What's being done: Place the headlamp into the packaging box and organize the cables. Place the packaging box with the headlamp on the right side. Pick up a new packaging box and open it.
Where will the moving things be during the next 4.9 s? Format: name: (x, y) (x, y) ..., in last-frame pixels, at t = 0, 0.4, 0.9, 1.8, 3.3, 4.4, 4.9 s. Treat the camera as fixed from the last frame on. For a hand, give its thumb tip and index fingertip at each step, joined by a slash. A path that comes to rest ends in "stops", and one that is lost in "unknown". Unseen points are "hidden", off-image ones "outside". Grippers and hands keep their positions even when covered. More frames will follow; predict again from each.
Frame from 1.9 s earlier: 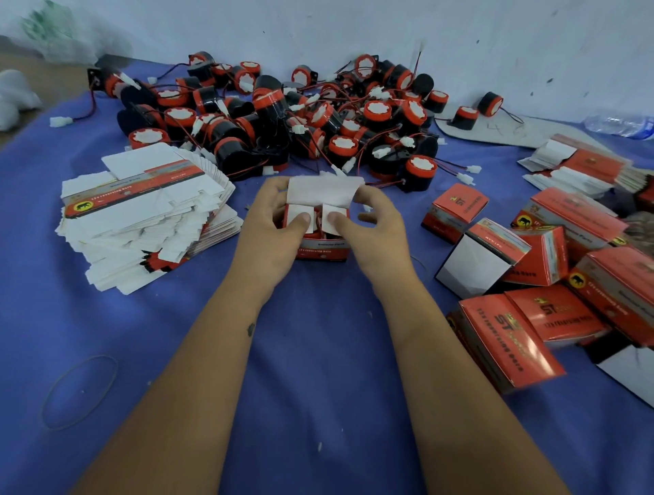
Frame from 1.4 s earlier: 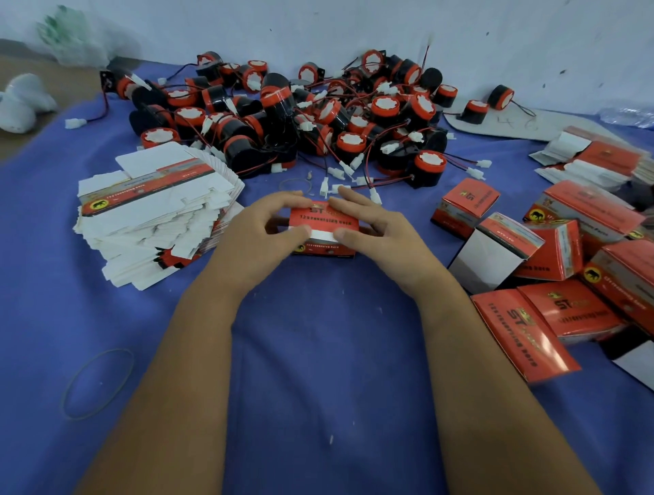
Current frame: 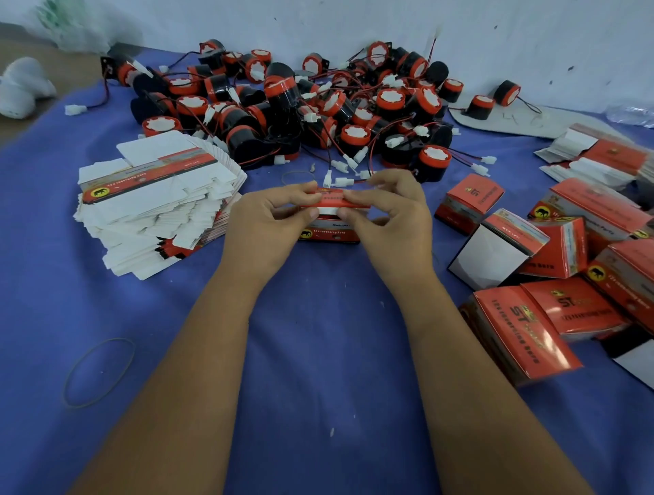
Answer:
red packaging box: (331, 216) (331, 213) (336, 209) (505, 209) stops
red packaging box: (150, 175) (150, 175) (150, 175) (150, 175) (196, 172) (318, 168) (312, 174)
left hand: (313, 209)/(320, 191) (319, 224)/(318, 209) (319, 211)/(328, 208) (298, 203)/(315, 182) (255, 157)/(254, 189) (303, 195)/(287, 143) (305, 197)/(291, 148)
right hand: (342, 208)/(346, 191) (338, 221)/(347, 199) (342, 218)/(349, 219) (325, 211)/(329, 179) (315, 190)/(313, 165) (315, 207)/(347, 150) (330, 212)/(324, 184)

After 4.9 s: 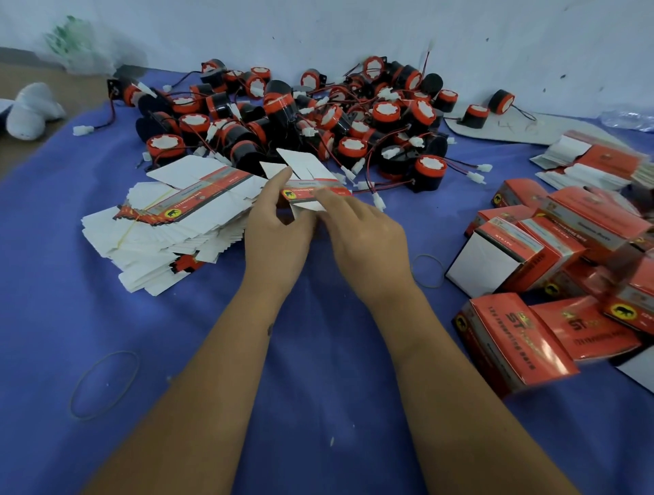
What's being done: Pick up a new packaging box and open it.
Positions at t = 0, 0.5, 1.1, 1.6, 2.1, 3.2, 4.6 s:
red packaging box: (310, 188) (300, 183) (326, 194) (356, 207) (344, 204) (329, 216) (333, 217)
left hand: (304, 209)/(289, 162) (306, 214)/(324, 181) (302, 213)/(292, 171) (340, 213)/(335, 165) (326, 188)/(315, 158) (307, 194)/(321, 167) (299, 166)/(292, 152)
right hand: (328, 223)/(322, 196) (336, 220)/(330, 181) (356, 205)/(359, 188) (385, 201)/(379, 184) (387, 181)/(362, 187) (343, 194)/(331, 176) (371, 183)/(340, 178)

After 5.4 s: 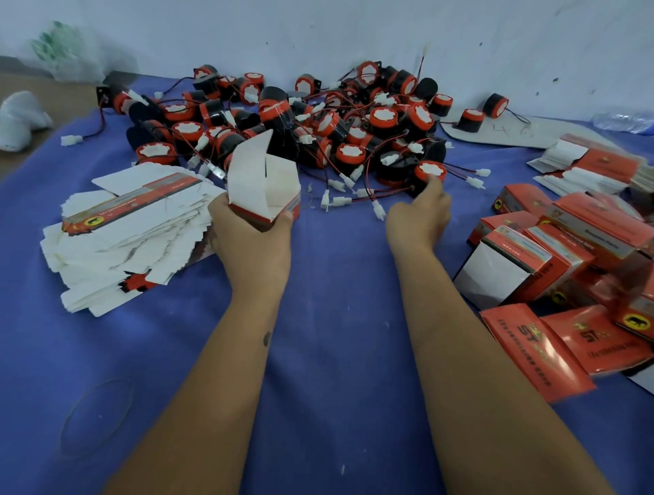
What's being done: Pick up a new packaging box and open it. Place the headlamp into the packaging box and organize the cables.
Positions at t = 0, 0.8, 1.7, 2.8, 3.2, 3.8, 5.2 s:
red packaging box: (264, 189) (304, 206) (312, 206) (333, 215) (343, 236) (339, 236) (330, 227)
red and black headlamp with cable: (428, 177) (373, 211) (364, 208) (323, 233) (328, 235) (327, 235) (322, 236)
left hand: (289, 206)/(243, 194) (325, 222)/(279, 202) (334, 238)/(297, 205) (330, 253)/(315, 210) (340, 252)/(325, 216) (341, 251)/(325, 212) (311, 200)/(322, 215)
right hand: (410, 209)/(432, 175) (374, 201)/(371, 183) (340, 220)/(382, 174) (326, 226)/(331, 241) (406, 194)/(426, 178) (360, 207)/(352, 195) (346, 222)/(336, 219)

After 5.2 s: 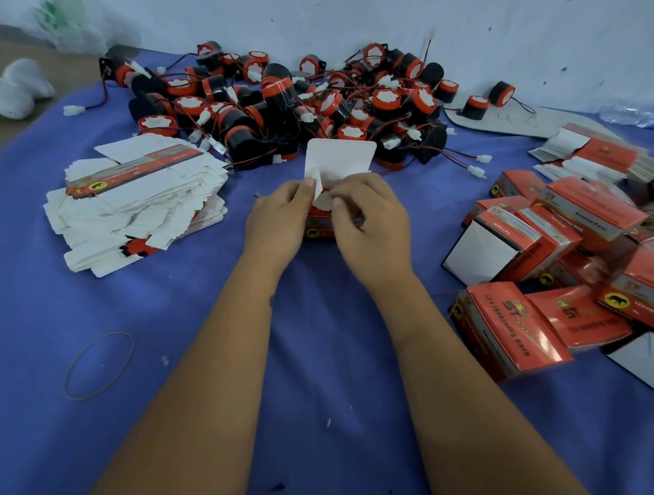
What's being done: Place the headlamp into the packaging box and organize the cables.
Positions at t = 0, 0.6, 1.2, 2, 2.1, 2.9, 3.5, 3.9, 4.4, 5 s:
red packaging box: (327, 202) (325, 206) (327, 215) (326, 213) (325, 213) (318, 216) (318, 212) (320, 212) (320, 210) (416, 244)
left hand: (309, 175)/(320, 192) (318, 189)/(317, 165) (303, 200)/(314, 188) (318, 221)/(317, 186) (316, 215)/(313, 183) (312, 203)/(320, 186) (306, 218)/(314, 186) (308, 218)/(315, 191) (301, 216)/(322, 193) (284, 151)/(352, 155)
right hand: (342, 196)/(332, 194) (350, 196)/(339, 167) (359, 209)/(343, 200) (336, 217)/(334, 189) (335, 215)/(333, 189) (334, 205)/(335, 192) (336, 213)/(342, 211) (336, 213)/(342, 221) (336, 210)/(345, 227) (289, 206)/(308, 163)

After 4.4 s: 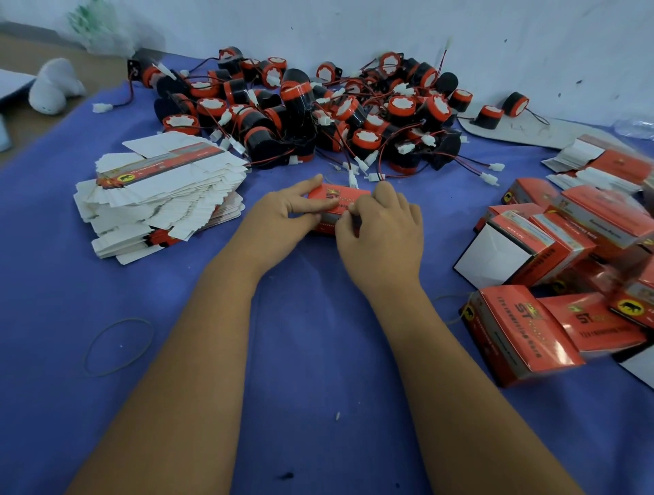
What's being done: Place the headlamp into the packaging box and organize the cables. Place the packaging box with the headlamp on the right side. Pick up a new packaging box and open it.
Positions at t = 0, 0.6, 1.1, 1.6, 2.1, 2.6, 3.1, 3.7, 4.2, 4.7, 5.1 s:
red packaging box: (337, 207) (430, 242) (504, 277) stops
red packaging box: (161, 164) (161, 164) (165, 162) (210, 165) (297, 185) (350, 163) (331, 167) (348, 197) (387, 203) (353, 190) (348, 200)
left hand: (317, 214)/(339, 192) (305, 150)/(369, 156) (223, 189)/(202, 162) (239, 162)/(234, 171) (338, 195)/(343, 207) (303, 162)/(286, 113) (348, 162)/(296, 89) (360, 184)/(345, 189) (389, 233)/(379, 158) (347, 169)/(342, 142) (336, 167)/(339, 153)
right hand: (351, 209)/(359, 226) (308, 202)/(329, 161) (440, 198)/(465, 196) (406, 197)/(413, 182) (351, 210)/(343, 195) (365, 192)/(382, 225) (372, 196)/(364, 214) (366, 205)/(350, 210) (417, 192)/(407, 194) (380, 171)/(374, 158) (372, 199)/(362, 166)

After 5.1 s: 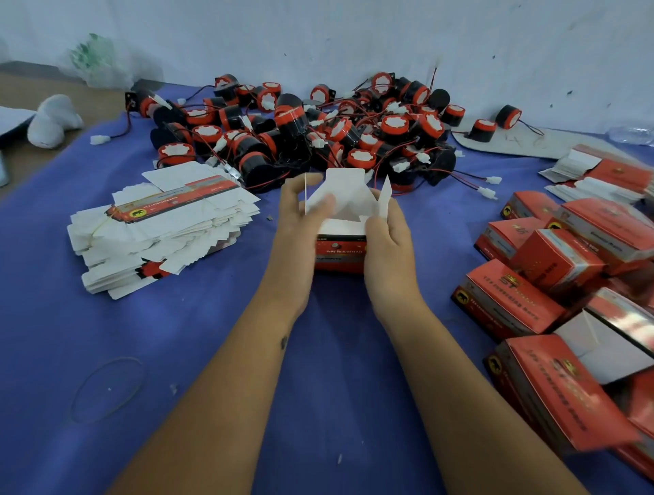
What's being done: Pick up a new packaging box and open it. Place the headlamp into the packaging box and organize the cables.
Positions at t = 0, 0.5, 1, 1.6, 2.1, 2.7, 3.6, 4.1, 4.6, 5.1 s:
red packaging box: (342, 225) (347, 227) (345, 234) (343, 235) (343, 236) (351, 236) (316, 202) (317, 201) (316, 198) (321, 203)
red and black headlamp with cable: (400, 175) (400, 175) (400, 175) (400, 175) (400, 175) (400, 175) (400, 175) (401, 169) (429, 173) (360, 194)
left hand: (329, 193)/(332, 177) (321, 206)/(332, 169) (323, 212)/(347, 185) (326, 219)/(327, 179) (329, 219)/(334, 185) (337, 207)/(351, 181) (329, 215)/(291, 192) (334, 217)/(295, 193) (337, 215)/(295, 189) (350, 235)/(321, 201)
right hand: (368, 221)/(356, 189) (384, 195)/(352, 181) (354, 219)/(344, 202) (351, 229)/(352, 196) (354, 217)/(349, 198) (367, 201)/(348, 204) (402, 192)/(412, 182) (383, 172)/(416, 178) (409, 173)/(427, 177) (337, 196)/(371, 168)

